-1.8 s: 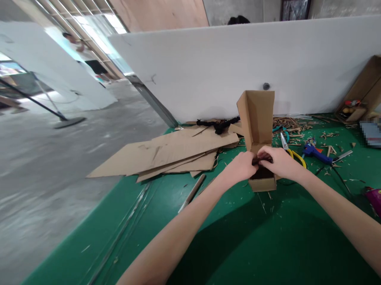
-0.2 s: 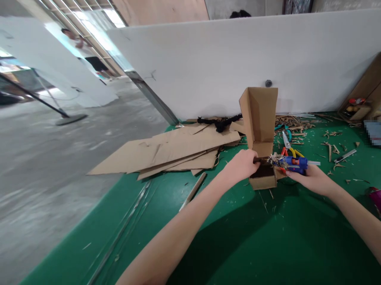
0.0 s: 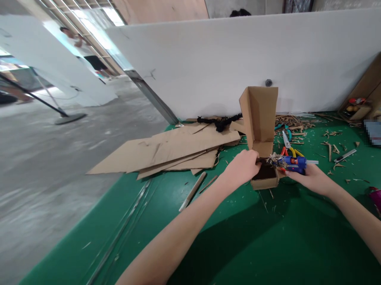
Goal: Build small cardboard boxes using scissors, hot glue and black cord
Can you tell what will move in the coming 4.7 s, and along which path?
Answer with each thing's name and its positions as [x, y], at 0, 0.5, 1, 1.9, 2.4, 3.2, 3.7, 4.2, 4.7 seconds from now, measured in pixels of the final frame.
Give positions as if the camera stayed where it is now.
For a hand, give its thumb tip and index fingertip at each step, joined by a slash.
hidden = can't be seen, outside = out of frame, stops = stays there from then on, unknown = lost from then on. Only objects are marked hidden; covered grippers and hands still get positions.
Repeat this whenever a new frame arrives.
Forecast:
blue hot glue gun: [293, 164] [294, 165] [293, 166] [306, 162] [302, 153] [304, 155] [307, 157] stops
right hand: [285, 172]/[279, 169] [285, 173]/[278, 168] [286, 174]/[280, 172] [294, 167]/[294, 165] [305, 159]/[306, 148] [274, 158]/[271, 155] [268, 159]/[270, 163] stops

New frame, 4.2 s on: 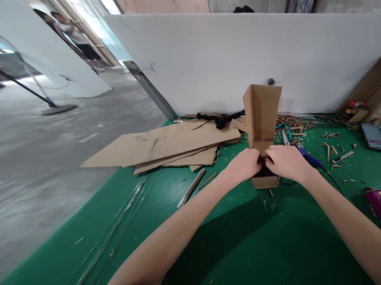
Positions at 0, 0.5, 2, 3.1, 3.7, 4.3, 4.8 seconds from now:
right hand: [267, 157]/[271, 162] [269, 159]/[272, 163] [276, 151]/[276, 155] [268, 158]/[271, 160] stops

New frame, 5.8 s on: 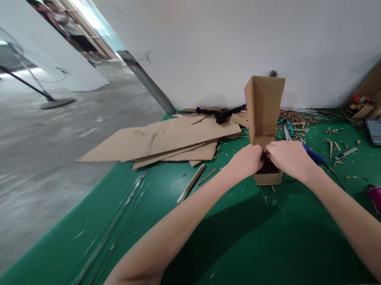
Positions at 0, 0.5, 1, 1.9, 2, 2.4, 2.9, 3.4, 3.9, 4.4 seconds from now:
small open cardboard box: [268, 173] [268, 173] [268, 173] [269, 173] [270, 172] [263, 137] [241, 133] [229, 120] [240, 134] [252, 150]
left hand: [260, 159]/[259, 162] [260, 159]/[261, 161] [260, 159]/[261, 161] [264, 162]/[264, 161] [267, 161]/[267, 158] [251, 144]/[256, 113] [223, 106]/[245, 117] [209, 93]/[237, 107] unknown
right hand: [272, 152]/[273, 156] [270, 153]/[272, 158] [271, 153]/[273, 157] [273, 153]/[274, 157] [273, 153]/[276, 158] [281, 131]/[275, 134] [264, 151]/[260, 154] [272, 157]/[263, 152] [262, 154]/[261, 160] unknown

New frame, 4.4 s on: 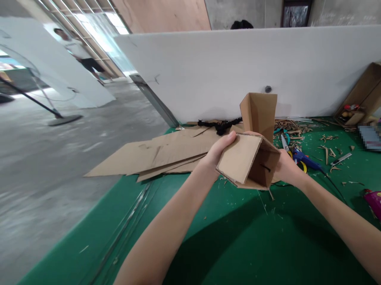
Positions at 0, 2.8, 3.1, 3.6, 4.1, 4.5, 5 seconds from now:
small open cardboard box: [248, 161] [252, 156] [249, 154] [244, 150] [236, 148] [244, 152] [246, 151]
blue hot glue gun: [304, 158] [296, 165] [302, 165] [309, 159] [317, 151] [319, 151] [322, 147]
left hand: [234, 131]/[258, 138] [247, 133]/[253, 142] unknown

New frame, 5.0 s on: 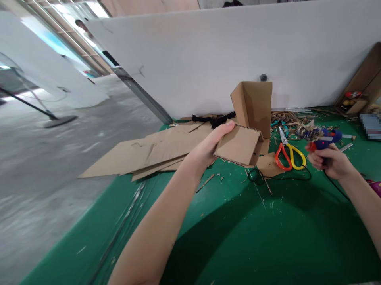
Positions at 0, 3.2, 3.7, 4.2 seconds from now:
small open cardboard box: [240, 146] [243, 152] stops
blue hot glue gun: [321, 138] [285, 160] [284, 160] [287, 159]
left hand: [234, 121]/[242, 131] [243, 129]/[249, 140] unknown
right hand: [313, 153]/[315, 154] [278, 173]/[281, 175] [278, 173]/[280, 174] [280, 172]/[284, 175]

